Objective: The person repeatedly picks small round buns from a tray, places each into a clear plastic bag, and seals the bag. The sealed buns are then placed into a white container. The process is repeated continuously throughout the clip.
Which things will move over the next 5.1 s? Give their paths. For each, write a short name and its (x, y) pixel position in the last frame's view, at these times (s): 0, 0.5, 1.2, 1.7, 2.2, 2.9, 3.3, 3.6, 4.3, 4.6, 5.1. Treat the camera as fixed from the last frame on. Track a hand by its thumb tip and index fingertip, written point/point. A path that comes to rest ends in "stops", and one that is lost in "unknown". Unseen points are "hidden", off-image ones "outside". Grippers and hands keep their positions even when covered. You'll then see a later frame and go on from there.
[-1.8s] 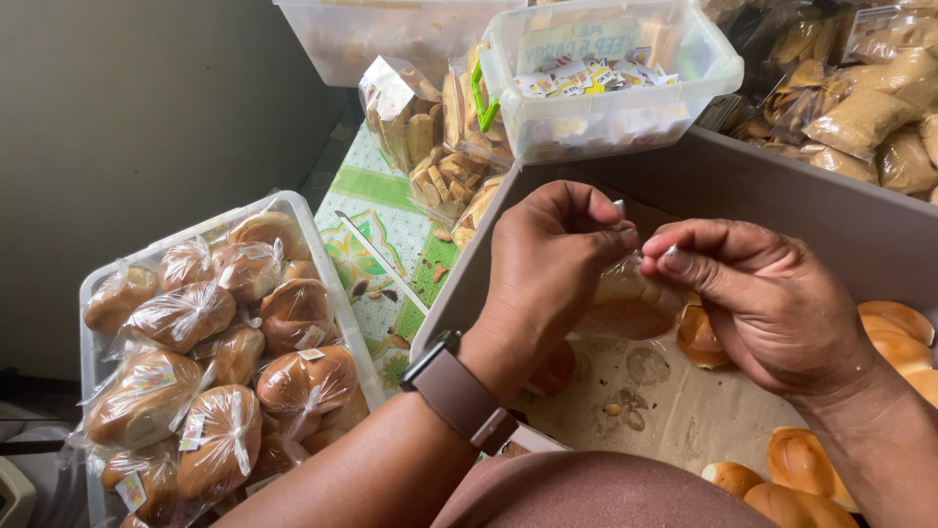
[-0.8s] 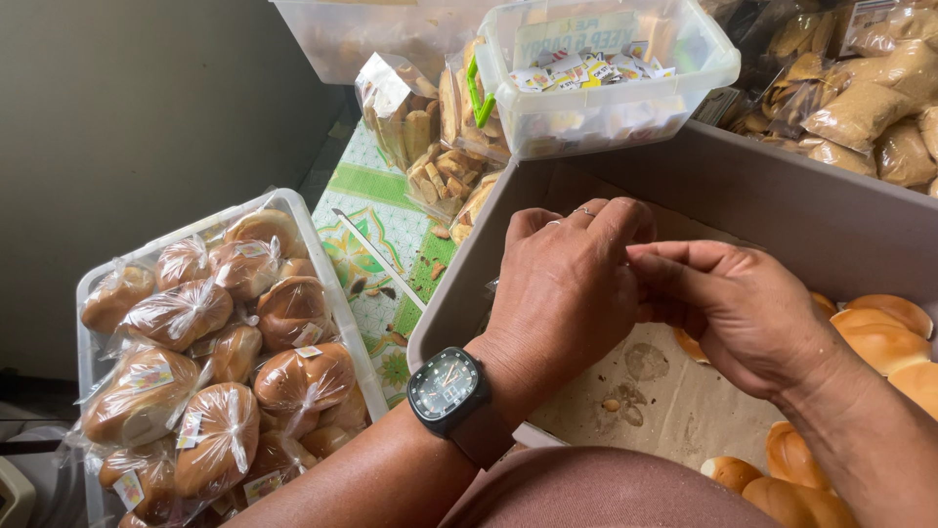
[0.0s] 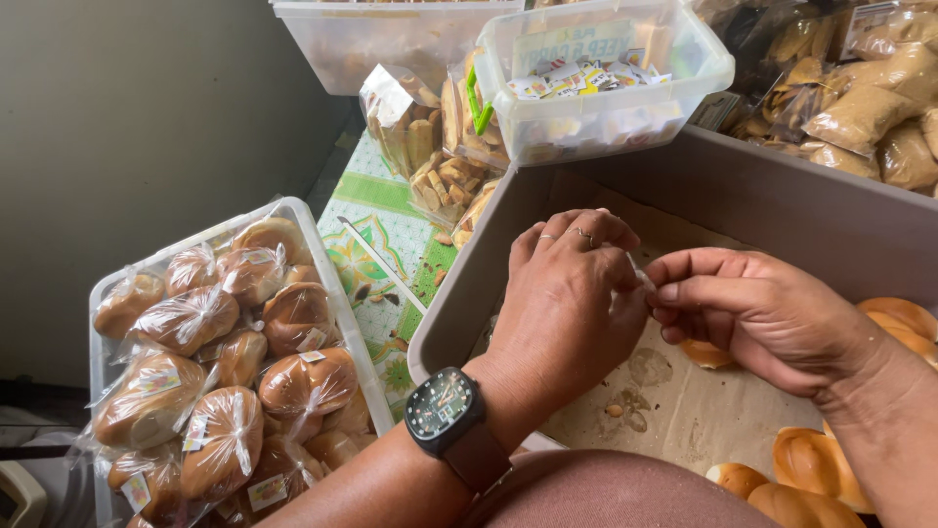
bagged golden bun: (642, 286) (599, 335) (249, 332) (254, 324) stops
bundle of clear plastic bags: hidden hidden (519, 318) (519, 318) (545, 292) (588, 260) (608, 263) (572, 262) (653, 241) (664, 219) (668, 219)
left hand: (635, 299)/(631, 299) (608, 378)/(613, 285) (313, 359)/(297, 325) (488, 293)/(488, 263) (544, 367)/(548, 365) (597, 220)/(590, 190) (609, 225)/(604, 198) (604, 215)/(604, 192) (663, 185)/(653, 192) (613, 172)/(580, 183) (645, 214)/(635, 204)
right hand: (670, 290)/(646, 286) (653, 303)/(637, 296) (671, 278)/(645, 274) (767, 276)/(752, 274) (654, 335)/(644, 332) (658, 261)/(652, 228) (699, 211)/(684, 217) (709, 208)/(688, 199) (734, 204)/(720, 198) (766, 196)/(753, 201) (772, 199)/(753, 203)

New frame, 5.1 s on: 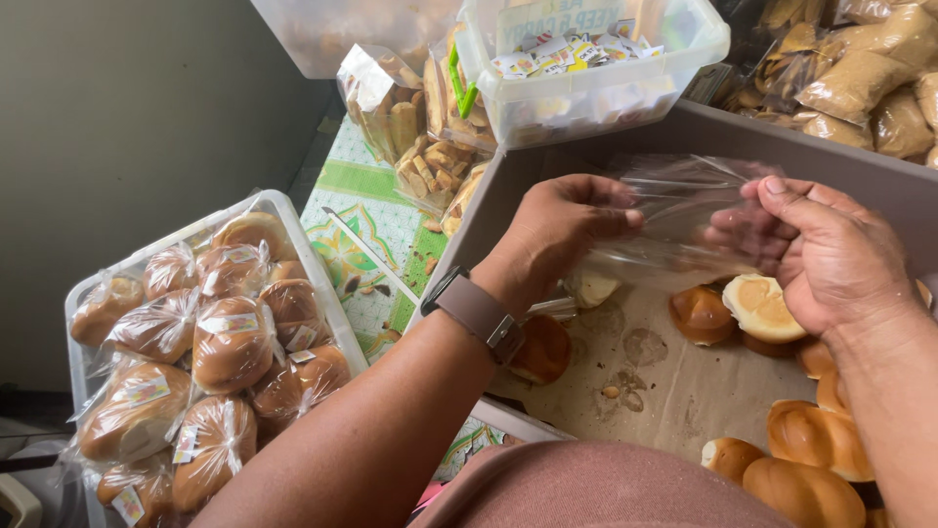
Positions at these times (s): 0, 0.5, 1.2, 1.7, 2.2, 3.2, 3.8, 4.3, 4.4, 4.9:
bundle of clear plastic bags: (667, 220) (565, 185) (566, 282) (566, 261) (525, 256) stops
clear plastic bag: (696, 217) (747, 186) (853, 181) (838, 187) (864, 167) (619, 244) (633, 321) (619, 288) (601, 304) (565, 308)
left hand: (643, 212)/(631, 200) (540, 164)/(554, 152) (558, 291)/(553, 256) (547, 260)/(540, 248) (646, 259)/(615, 209) (609, 211)/(581, 210) (669, 254)/(648, 227) (579, 277)/(593, 274) (568, 303)/(585, 291) (550, 315)/(554, 280)
right hand: (777, 188)/(757, 193) (884, 172)/(862, 185) (932, 203)/(921, 179) (913, 157)/(897, 154) (916, 125)/(866, 127) (912, 200)/(855, 210) (664, 234)/(644, 240) (659, 297)/(666, 290) (646, 317)/(644, 311) (625, 309)/(591, 262)

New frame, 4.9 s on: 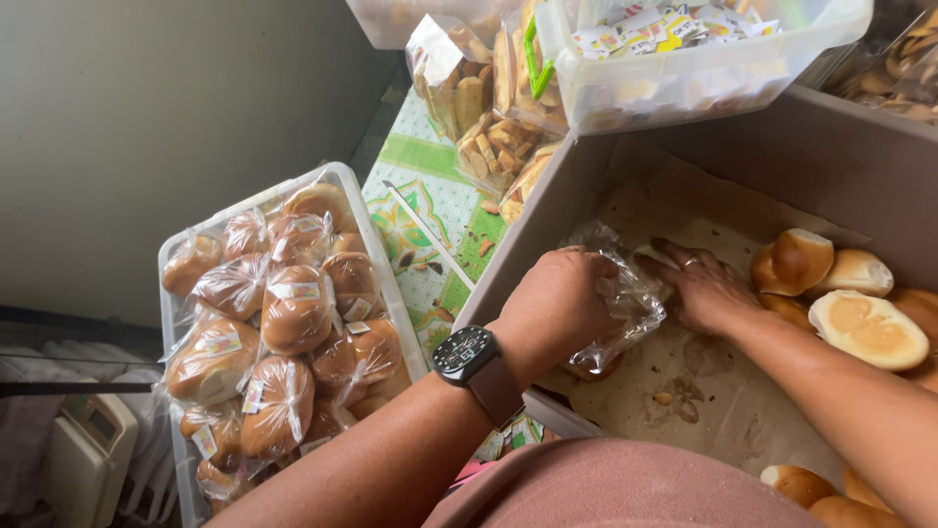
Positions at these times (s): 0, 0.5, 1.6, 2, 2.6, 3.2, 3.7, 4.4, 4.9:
clear plastic bag: (623, 305) (610, 301) (678, 299) (675, 289) (686, 222) (663, 266) (644, 303) (673, 300) (706, 291)
pale-ended bun: (655, 286) (740, 348) (839, 251) (773, 312) (753, 287) (632, 285) (486, 309) hidden hidden
small paper label: hidden hidden hidden hidden hidden hidden hidden outside (894, 162)
left hand: (606, 312)/(613, 274) (580, 288)/(602, 258) (668, 274)/(683, 243) (683, 275)/(709, 196) (790, 321)/(847, 244) (720, 305)/(771, 283) (622, 313)/(657, 263) (631, 308)/(676, 264) (662, 271)/(712, 227)
right hand: (683, 309)/(649, 256) (727, 325)/(730, 286) (825, 236)/(833, 188) (704, 297)/(737, 243) (779, 257)/(784, 239) (724, 286)/(712, 262) unknown

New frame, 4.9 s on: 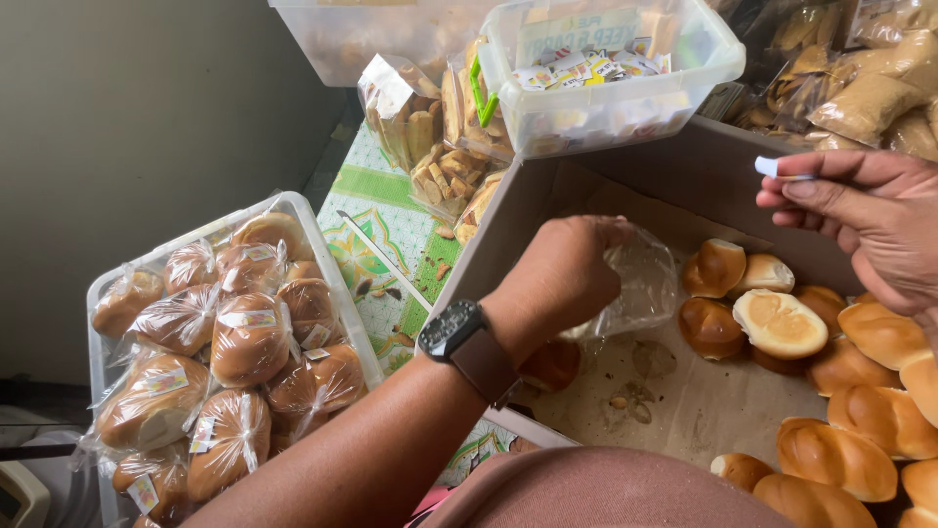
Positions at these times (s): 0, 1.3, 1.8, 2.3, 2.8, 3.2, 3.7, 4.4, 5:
clear plastic bag: (638, 286) (659, 272) (633, 316) (654, 311) (896, 116) (773, 264) (731, 280) (746, 210) (681, 298)
pale-ended bun: hidden (616, 306) (622, 323) (655, 346) (919, 31) (788, 280) (732, 296) (698, 303) (673, 308)
small paper label: (777, 170) hidden hidden hidden outside (696, 254) (668, 268) hidden hidden
left hand: (599, 270)/(638, 229) (661, 251)/(681, 198) (691, 259)/(691, 215) (619, 278)/(565, 287) (717, 121)/(657, 177) (665, 107)/(713, 101) (763, 197)/(758, 126) (735, 210)/(762, 145) (707, 266)/(697, 241)
right hand: (802, 182)/(782, 167) (698, 259)/(693, 240) (669, 279)/(657, 269) (698, 292)/(718, 309) (918, 101)/(891, 124) outside/(924, 133) (830, 181)/(825, 142) (787, 189)/(768, 184) (766, 240)/(723, 258)

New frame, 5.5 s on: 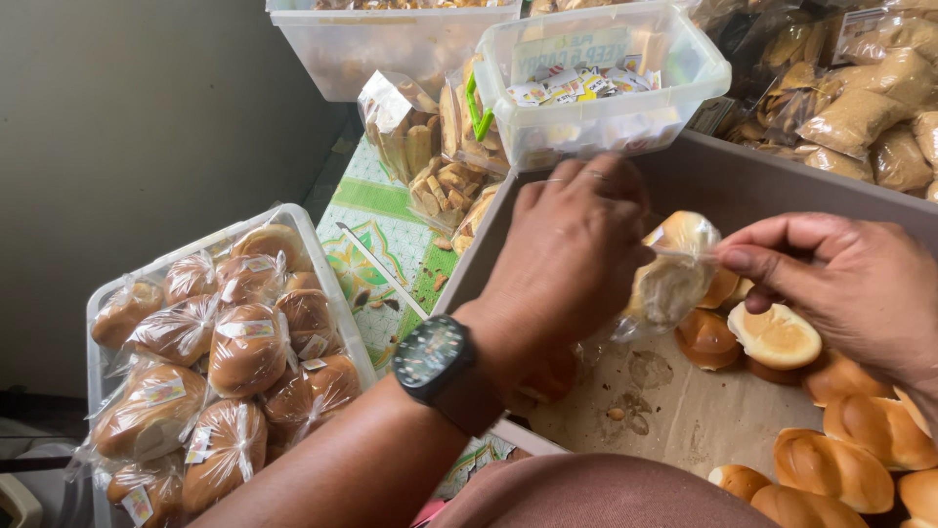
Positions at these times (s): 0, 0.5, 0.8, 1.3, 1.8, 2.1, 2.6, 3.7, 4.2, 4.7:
clear plastic bag: (667, 279) (662, 298) (658, 279) hidden hidden hidden (660, 280) (267, 184) (110, 358) (111, 352)
pale-ended bun: (671, 271) (659, 295) (658, 280) hidden hidden hidden hidden (260, 189) (110, 358) (111, 352)
left hand: (658, 258)/(652, 247) (660, 234)/(670, 251) (679, 224)/(677, 212) (656, 258)/(663, 170) (667, 250)/(684, 207) (668, 276)/(666, 252) (665, 288)/(654, 281) (282, 215)/(239, 167) (97, 350)/(88, 347) (92, 381)/(87, 345)
right hand: (728, 256)/(715, 260) (762, 249)/(740, 261) (747, 231)/(729, 205) (685, 260)/(670, 248) (697, 246)/(667, 253) (681, 273)/(659, 281) (701, 273)/(677, 280) (620, 321)/(603, 319) (598, 326)/(585, 325) (562, 313)/(570, 276)

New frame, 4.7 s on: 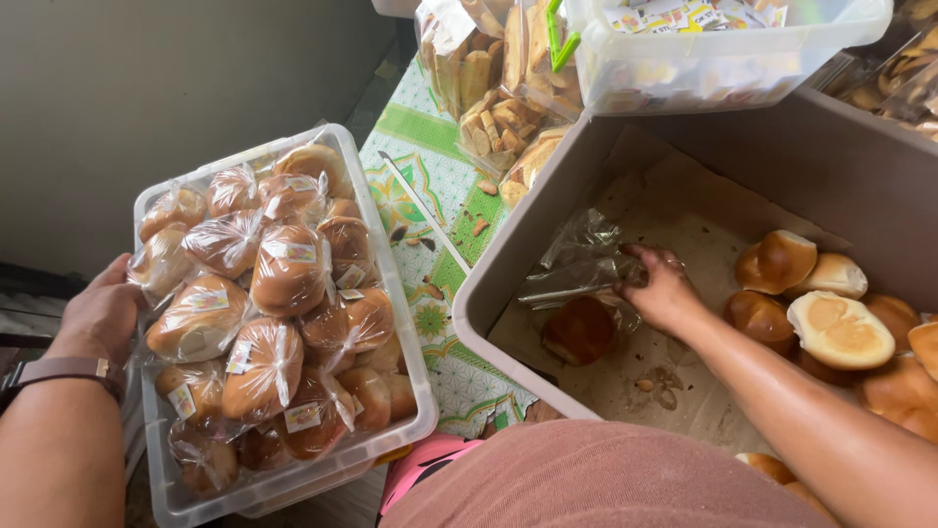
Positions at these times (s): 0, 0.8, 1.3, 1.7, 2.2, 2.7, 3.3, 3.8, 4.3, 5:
clear plastic bag: (163, 261) (184, 250) stops
pale-ended bun: (163, 261) (184, 250) stops
clear plastic bag: (594, 274) (701, 186) (734, 200) (726, 201) (693, 202) (746, 291) (724, 267) (713, 276) (656, 297) (664, 226)
golden-brown twisted bun: (777, 261) (777, 261) (777, 261) (777, 261) (777, 261) (777, 261) (777, 261) (777, 261) (777, 261) (790, 238)
left hand: (145, 286)/(140, 250) (526, 96)/(529, 84) (659, 205)/(674, 206) (676, 237)/(661, 223) (598, 190)/(594, 186) (726, 210)/(721, 192) (676, 215)/(672, 222) (657, 212)/(646, 195) (613, 290)/(633, 276) (610, 233)/(650, 199)
right hand: (616, 284)/(630, 245) (725, 227)/(724, 202) (781, 229)/(759, 200) (805, 239)/(763, 195) (815, 257)/(803, 232) (734, 262)/(705, 240) (760, 225)/(735, 241) (775, 218)/(741, 228) (688, 314)/(697, 311) (756, 257)/(804, 236)

